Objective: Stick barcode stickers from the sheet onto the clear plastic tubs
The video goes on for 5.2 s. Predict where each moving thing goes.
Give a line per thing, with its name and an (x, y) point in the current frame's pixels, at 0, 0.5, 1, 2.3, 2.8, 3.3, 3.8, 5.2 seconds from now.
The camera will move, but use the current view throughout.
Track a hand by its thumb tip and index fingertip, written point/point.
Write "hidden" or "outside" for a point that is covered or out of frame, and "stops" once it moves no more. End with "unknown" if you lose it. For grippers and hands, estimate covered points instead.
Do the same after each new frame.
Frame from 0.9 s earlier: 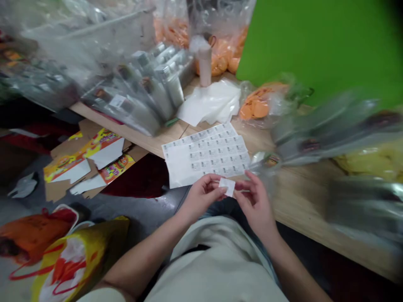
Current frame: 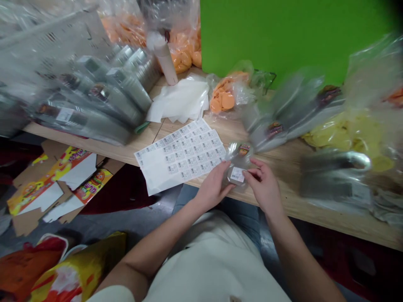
barcode sticker sheet: (184, 163) (184, 163) (184, 163) (184, 163) (181, 172) (184, 163) (179, 164) (179, 171)
white barcode sticker: hidden hidden hidden hidden hidden hidden (174, 169) (234, 172)
left hand: (234, 186)/(231, 163) (232, 186)/(237, 175) (204, 174)/(207, 169) (182, 198)/(183, 195) (165, 193)/(168, 188) (165, 183)/(170, 181) (158, 185)/(168, 187) (229, 186)/(230, 165)
right hand: (244, 172)/(250, 160) (250, 177)/(258, 163) (238, 183)/(236, 169) (199, 193)/(191, 182) (171, 194)/(171, 187) (171, 181)/(172, 177) (180, 165)/(180, 166) (240, 168)/(243, 156)

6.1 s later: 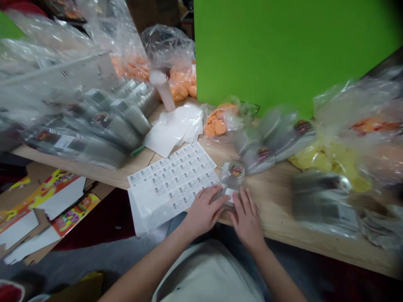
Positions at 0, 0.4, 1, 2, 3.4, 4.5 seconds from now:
clear plastic tub: (232, 184) (230, 186) (244, 192) hidden hidden (336, 210)
white barcode sticker: (230, 195) (231, 196) (245, 209) hidden hidden (349, 221)
white barcode sticker: hidden hidden hidden hidden (164, 189) (236, 202)
left hand: (224, 210)/(230, 196) (233, 215)/(230, 186) (231, 208)/(236, 207) (183, 227)/(182, 224) (146, 207)/(149, 201) (228, 214)/(226, 181)
right hand: (232, 211)/(234, 193) (243, 213)/(238, 202) (252, 230)/(249, 220) unknown

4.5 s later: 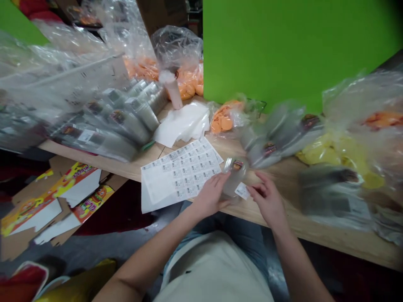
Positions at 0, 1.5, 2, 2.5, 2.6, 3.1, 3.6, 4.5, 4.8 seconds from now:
clear plastic tub: (234, 178) (234, 178) (321, 195) (358, 202) hidden hidden hidden (345, 194) (345, 194)
white barcode sticker: (242, 191) (234, 186) (322, 200) hidden hidden hidden hidden (357, 205) (357, 205)
white barcode sticker: hidden hidden hidden hidden hidden hidden (201, 177) (237, 184) (236, 185)
left hand: (234, 202)/(233, 171) (216, 185)/(217, 170) (239, 195)/(244, 195) (198, 209)/(198, 208) (185, 207)/(186, 207) (173, 202)/(177, 202) (169, 194)/(188, 206) (234, 197)/(229, 174) (233, 197)/(229, 176)
right hand: (248, 185)/(254, 171) (233, 194)/(238, 176) (311, 213)/(326, 197) (319, 208)/(322, 187) (240, 206)/(232, 191) (180, 205)/(181, 201) (199, 184)/(198, 178) (241, 182)/(247, 170) (240, 183)/(246, 171)

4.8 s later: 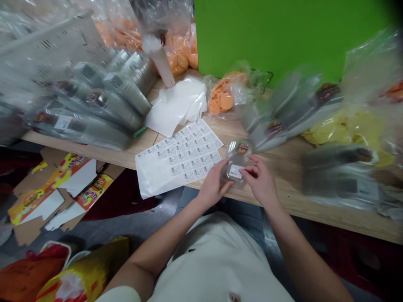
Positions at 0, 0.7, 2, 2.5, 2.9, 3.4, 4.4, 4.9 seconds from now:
barcode sticker sheet: (179, 164) (179, 164) (181, 165) (185, 190) (186, 177) (188, 167) (179, 166) (179, 166)
clear plastic tub: (237, 163) (238, 159) hidden hidden hidden hidden (361, 178) (361, 178)
white barcode sticker: (236, 172) (237, 170) hidden hidden hidden hidden (373, 190) (373, 190)
white barcode sticker: hidden hidden hidden hidden hidden (160, 168) (240, 173) (237, 173)
left hand: (233, 184)/(229, 163) (230, 181)/(234, 163) (149, 185)/(148, 182) (147, 205)/(155, 199) (157, 188)/(163, 190) (158, 175)/(164, 175) (232, 186)/(231, 164) (232, 184)/(232, 164)
right hand: (240, 170)/(247, 157) (237, 181)/(235, 165) unknown

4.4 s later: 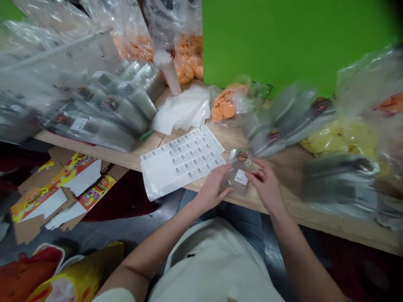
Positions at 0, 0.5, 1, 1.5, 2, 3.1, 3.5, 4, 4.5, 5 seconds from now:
clear plastic tub: (238, 170) (238, 170) (238, 170) (238, 171) (362, 184) hidden hidden hidden (355, 186) (355, 186)
white barcode sticker: (241, 177) (238, 178) (238, 177) (241, 177) (384, 195) hidden hidden hidden (367, 196) (367, 196)
white barcode sticker: hidden hidden hidden hidden hidden hidden (179, 179) (197, 164) (240, 182) (237, 176)
left hand: (233, 189)/(232, 168) (233, 188)/(234, 169) (231, 188)/(237, 181) (221, 174)/(222, 168) (251, 192)/(251, 186) (172, 195)/(176, 189) (169, 189)/(173, 185) (164, 189)/(183, 197) (227, 191)/(226, 178) (233, 188)/(231, 167)
right hand: (247, 173)/(253, 161) (242, 174)/(248, 160) (243, 174)/(249, 160) (238, 188)/(234, 174) (363, 208)/(367, 187) (179, 190)/(177, 187) (183, 178)/(181, 178) (199, 164)/(196, 161) (243, 181)/(248, 169) (241, 176)/(249, 164)

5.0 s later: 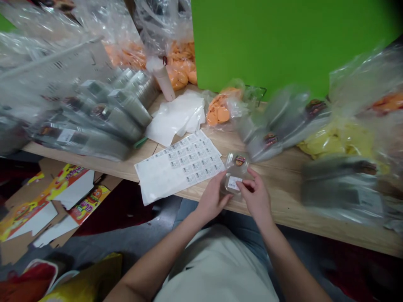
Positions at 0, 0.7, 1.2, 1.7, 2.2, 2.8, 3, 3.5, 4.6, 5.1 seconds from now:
barcode sticker sheet: (180, 173) (180, 173) (180, 173) (180, 173) (180, 173) (174, 191) (169, 192) (171, 177) (175, 176) (175, 176)
clear plastic tub: (235, 174) (235, 174) (233, 173) (360, 189) (359, 197) stops
white barcode sticker: (235, 183) (234, 183) (232, 181) (350, 198) hidden hidden hidden hidden (375, 204) (375, 204)
white barcode sticker: hidden hidden hidden hidden hidden hidden hidden (169, 175) (228, 196) (236, 184)
left hand: (231, 196)/(227, 174) (229, 196)/(233, 187) (209, 182)/(211, 175) (252, 209)/(250, 190) (193, 208)/(194, 206) (162, 211)/(164, 202) (160, 211)/(162, 203) (160, 192)/(161, 184) (217, 197)/(213, 177) (232, 199)/(230, 177)
right hand: (238, 182)/(246, 169) (248, 186)/(258, 174) (230, 192)/(235, 172) (333, 212)/(345, 188) (260, 202)/(252, 184) (167, 201)/(168, 190) (163, 201)/(161, 193) (171, 176)/(169, 177) (234, 190)/(239, 177) (241, 181)/(247, 170)

